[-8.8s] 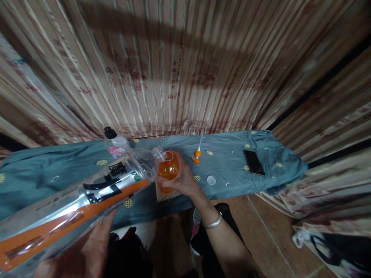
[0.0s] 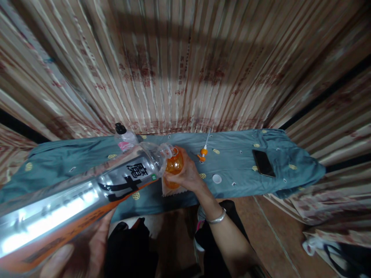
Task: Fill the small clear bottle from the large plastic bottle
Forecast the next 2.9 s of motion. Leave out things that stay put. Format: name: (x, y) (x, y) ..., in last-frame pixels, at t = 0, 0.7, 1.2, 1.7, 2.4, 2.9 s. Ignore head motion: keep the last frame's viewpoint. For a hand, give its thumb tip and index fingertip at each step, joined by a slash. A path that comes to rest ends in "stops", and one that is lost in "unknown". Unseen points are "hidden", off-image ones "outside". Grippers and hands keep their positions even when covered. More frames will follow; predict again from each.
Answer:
large clear plastic bottle with silver and orange label: hidden hidden hidden (85, 200) (90, 191) (88, 198)

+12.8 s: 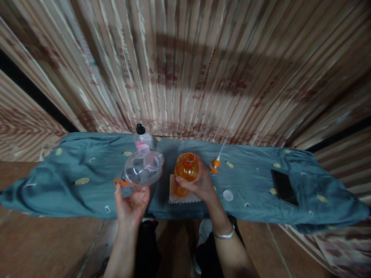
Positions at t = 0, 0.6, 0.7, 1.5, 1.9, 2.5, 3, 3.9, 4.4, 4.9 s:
large clear plastic bottle with silver and orange label: (141, 169) (126, 173) (126, 173) stops
orange pump head with tube: (216, 163) (216, 163) (216, 163) (216, 163) (216, 163) (216, 159) (228, 158) (338, 135) (192, 151) (193, 152)
left hand: (121, 182)/(136, 174) (122, 187)/(140, 175) (122, 188)/(142, 177) (137, 204)/(156, 194) (149, 200)/(156, 197) (189, 190)/(170, 161) (190, 188)/(179, 163) (191, 185)/(181, 160) (192, 186)/(183, 160) (191, 180)/(184, 161)
right hand: (175, 179)/(187, 153) (175, 176)/(186, 153) (175, 176)/(185, 154) (186, 181)/(202, 156) (221, 188)/(215, 185) (217, 165)/(211, 159) (227, 161)/(220, 150) (296, 142)/(291, 122) (183, 162)/(188, 161) (182, 162)/(192, 157)

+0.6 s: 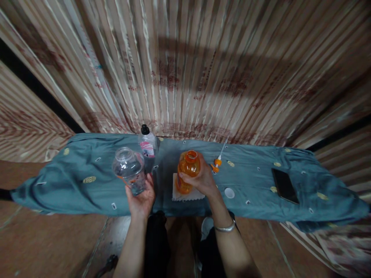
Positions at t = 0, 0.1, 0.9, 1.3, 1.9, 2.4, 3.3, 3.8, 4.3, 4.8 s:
orange pump head with tube: (218, 162) (218, 162) (218, 162) (218, 162) (217, 159) (228, 156) (317, 131) (194, 149) stops
left hand: (127, 185)/(143, 174) (126, 187)/(145, 176) (142, 201)/(160, 192) (154, 197)/(161, 194) (191, 188)/(173, 160) (192, 185)/(182, 162) (194, 183)/(184, 159) (194, 184)/(185, 159) (193, 179)/(186, 160) (194, 184)/(184, 159)
right hand: (178, 174)/(188, 152) (178, 174)/(187, 153) (189, 179)/(204, 155) (222, 186)/(217, 183) (218, 164)/(212, 158) (228, 160)/(221, 149) (287, 138)/(284, 121) (186, 160)/(190, 159) (185, 160)/(194, 156) (182, 161)/(190, 146)

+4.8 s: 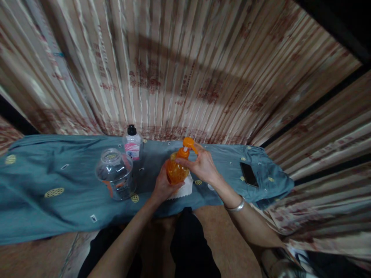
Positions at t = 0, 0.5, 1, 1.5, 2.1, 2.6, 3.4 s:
right hand: (175, 159)/(180, 146) (176, 155)/(181, 150) (181, 159)/(176, 150) (174, 153)/(180, 153) (178, 159)/(173, 153) (181, 163)/(178, 151) (176, 158)/(177, 153)

